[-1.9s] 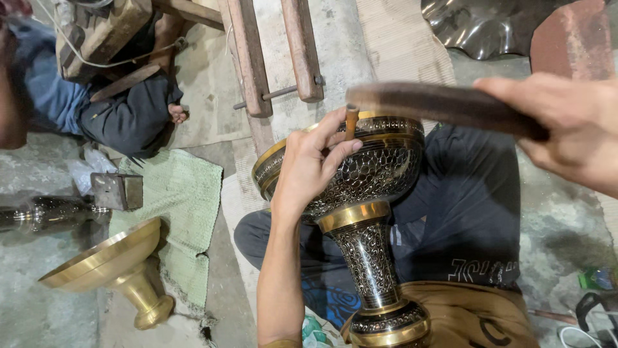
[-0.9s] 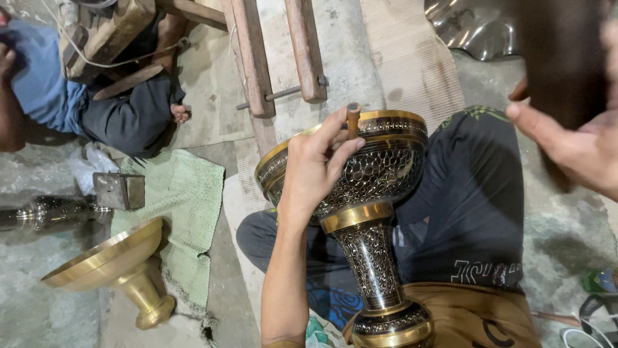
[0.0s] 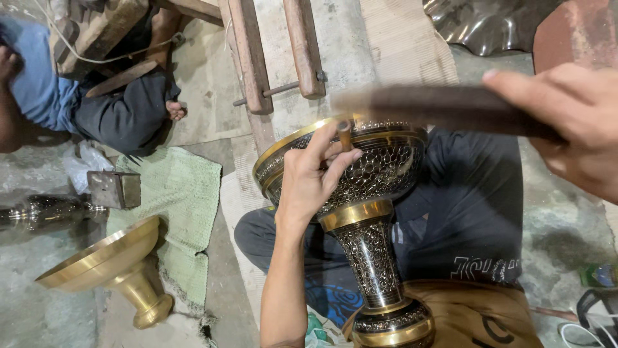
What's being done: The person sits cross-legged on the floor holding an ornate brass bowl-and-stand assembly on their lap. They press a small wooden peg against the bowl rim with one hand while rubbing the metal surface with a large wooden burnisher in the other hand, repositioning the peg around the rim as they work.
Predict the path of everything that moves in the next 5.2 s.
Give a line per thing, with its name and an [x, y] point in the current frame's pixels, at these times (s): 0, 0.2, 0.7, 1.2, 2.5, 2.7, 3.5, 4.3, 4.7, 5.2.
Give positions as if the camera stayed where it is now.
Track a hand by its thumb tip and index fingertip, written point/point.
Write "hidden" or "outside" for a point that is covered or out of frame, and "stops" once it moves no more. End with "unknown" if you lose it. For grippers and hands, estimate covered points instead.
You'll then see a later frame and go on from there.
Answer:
small orange-brown peg chisel: [346, 136] [346, 136] [348, 137] [348, 135] [331, 157] [330, 159] [332, 160] [337, 158] [337, 159] [324, 152]
long dark wooden burnisher stick: [454, 109] [453, 110] [454, 112] [463, 92] [449, 134] [437, 125] [430, 130] [431, 126] [434, 130] [440, 121]
left hand: [357, 151]/[342, 123] [357, 151]/[340, 121] [356, 151]/[340, 124] [357, 151]/[344, 123] [347, 160]/[328, 139] [346, 164]/[325, 145] [348, 166]/[330, 150] [350, 165]/[338, 150] [348, 166]/[336, 148] [342, 161]/[318, 137]
right hand: [527, 123]/[493, 82] [516, 131]/[480, 84] [514, 131]/[479, 82] [511, 132]/[490, 73] [508, 165]/[480, 118] [504, 142]/[459, 96] [511, 136]/[456, 92] [521, 131]/[465, 89] [514, 143]/[462, 95] [498, 131]/[464, 89]

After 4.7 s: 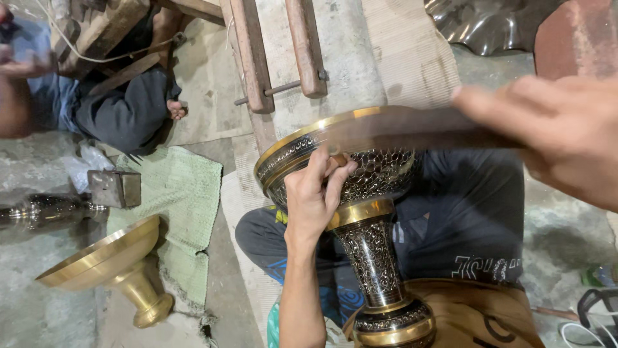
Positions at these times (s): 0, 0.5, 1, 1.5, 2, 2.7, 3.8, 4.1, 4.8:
engraved black and brass pedestal bowl: [355, 205] [355, 205] [355, 205] [355, 205] [361, 199] [368, 197] [369, 199] [365, 202] [359, 204]
small orange-brown peg chisel: [338, 159] [325, 152] [332, 152] [245, 173] [251, 176] [260, 188] [375, 178] [377, 184] [363, 172]
long dark wooden burnisher stick: [435, 130] [441, 120] [421, 107] [455, 95] [448, 107] [482, 103] [465, 188] [494, 200] [456, 176]
left hand: [349, 165]/[337, 147] [343, 160]/[319, 137] [349, 159]/[328, 139] [272, 170]/[256, 170] [265, 183]/[257, 174] [279, 190]/[271, 183] [361, 188]/[373, 177] [360, 193]/[375, 179] [358, 185]/[363, 170]
right hand: [515, 143]/[463, 95] [499, 131]/[465, 89] [507, 119]/[455, 71] [497, 142]/[497, 86] [421, 127]/[426, 104] [456, 148]/[480, 128] [486, 219]/[500, 196] [476, 225]/[499, 202] [509, 215]/[509, 168]

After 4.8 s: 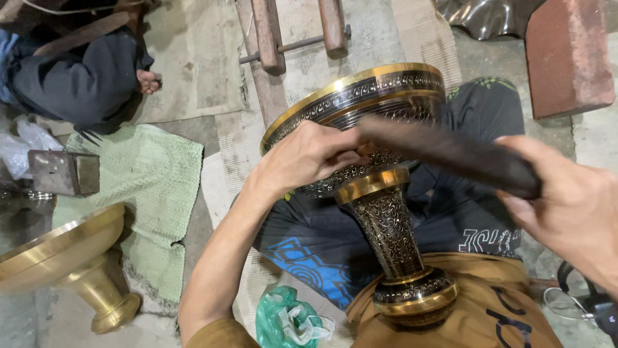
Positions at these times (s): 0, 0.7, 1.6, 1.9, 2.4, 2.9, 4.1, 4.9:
small orange-brown peg chisel: [367, 148] [369, 145] [379, 138] [370, 141] [378, 146] [387, 155] hidden [366, 148]
long dark wooden burnisher stick: [454, 155] [446, 146] [477, 132] [449, 153] [458, 151] [451, 165] [433, 151] [443, 140]
left hand: [362, 161]/[367, 146] [366, 156]/[380, 130] [366, 154]/[379, 132] [366, 153]/[380, 130] [367, 159]/[382, 134] [371, 162]/[377, 151] [359, 162]/[361, 148] [364, 160]/[368, 146]
right hand: [503, 191]/[508, 145] [499, 187]/[490, 138] [487, 182]/[503, 132] [498, 204]/[496, 155] [496, 204]/[501, 157] [481, 209]/[486, 172] [493, 178]/[483, 135] [484, 170]/[480, 122]

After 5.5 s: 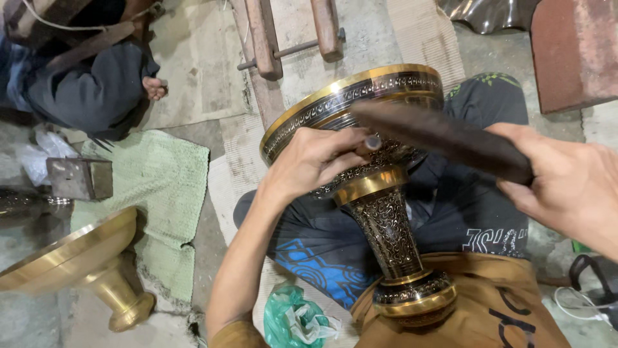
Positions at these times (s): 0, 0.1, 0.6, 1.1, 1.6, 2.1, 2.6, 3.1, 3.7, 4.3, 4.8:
small orange-brown peg chisel: [369, 145] [372, 145] [360, 147] [347, 149] hidden hidden hidden [367, 150] [342, 137] [340, 142] [337, 145]
long dark wooden burnisher stick: [448, 137] [457, 126] [441, 163] [438, 147] [425, 147] [415, 153] [406, 149] [430, 125] [448, 123] [430, 132] [425, 118]
left hand: [365, 161]/[369, 144] [367, 158]/[374, 138] [368, 169]/[378, 147] [357, 159]/[356, 140] [352, 169]/[354, 160] [351, 166]/[354, 147] [359, 164]/[360, 156] [361, 163]/[361, 149] [356, 146]/[348, 127] [358, 158]/[354, 143] [356, 150]/[342, 139]
right hand: [501, 182]/[489, 131] [499, 177]/[496, 121] [494, 190]/[493, 158] [493, 188]/[482, 141] [489, 171]/[480, 118] [490, 171]/[470, 117] [486, 173]/[457, 121] [474, 162]/[470, 107] [508, 162]/[486, 108] [504, 156]/[498, 94] [503, 155]/[468, 96]

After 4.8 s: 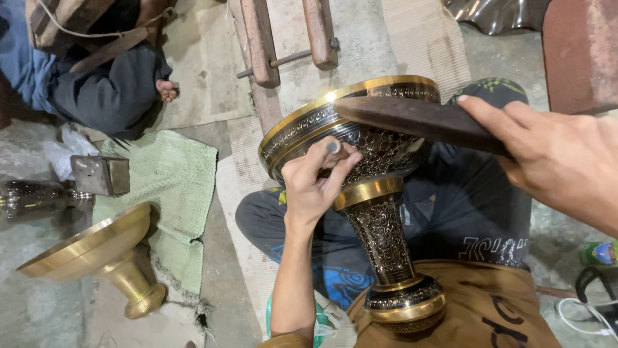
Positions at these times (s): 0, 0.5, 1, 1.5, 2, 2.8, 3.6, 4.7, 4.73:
long dark wooden burnisher stick: [428, 122] [397, 142] [395, 124] [394, 129] [393, 135] [409, 120] [393, 96] [390, 109] [386, 101]
left hand: [354, 154]/[340, 144] [354, 157]/[347, 154] [356, 155]/[347, 156] [355, 155]/[351, 152] [355, 158]/[351, 155] [358, 148]/[352, 140] [354, 146]/[337, 137] [351, 143]/[338, 123] [351, 143]/[339, 124]
right hand: [507, 161]/[472, 101] [494, 146]/[439, 102] [481, 140]/[446, 78] [488, 136]/[443, 85] [502, 138]/[434, 96] [522, 131]/[461, 81] [500, 121]/[452, 65] [496, 106]/[430, 65] [499, 106]/[428, 66]

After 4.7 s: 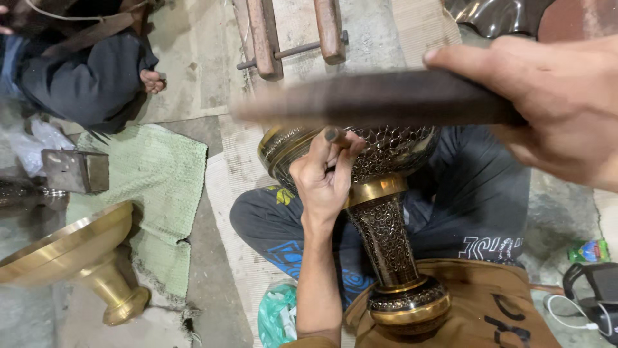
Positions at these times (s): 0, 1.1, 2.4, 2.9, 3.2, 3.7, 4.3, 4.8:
small orange-brown peg chisel: [338, 138] [330, 139] [325, 131] [331, 135] [326, 128] [330, 129] [330, 126] [340, 134]
long dark wooden burnisher stick: [391, 99] [435, 91] [434, 98] [410, 98] [418, 89] [416, 90] [416, 72] [421, 99]
right hand: [503, 107]/[437, 64] [542, 96]/[488, 54] [535, 90]/[471, 61] [521, 72]/[466, 51] [531, 72]/[473, 44] [520, 70]/[471, 40] [542, 78]/[479, 40] [538, 84]/[473, 51]

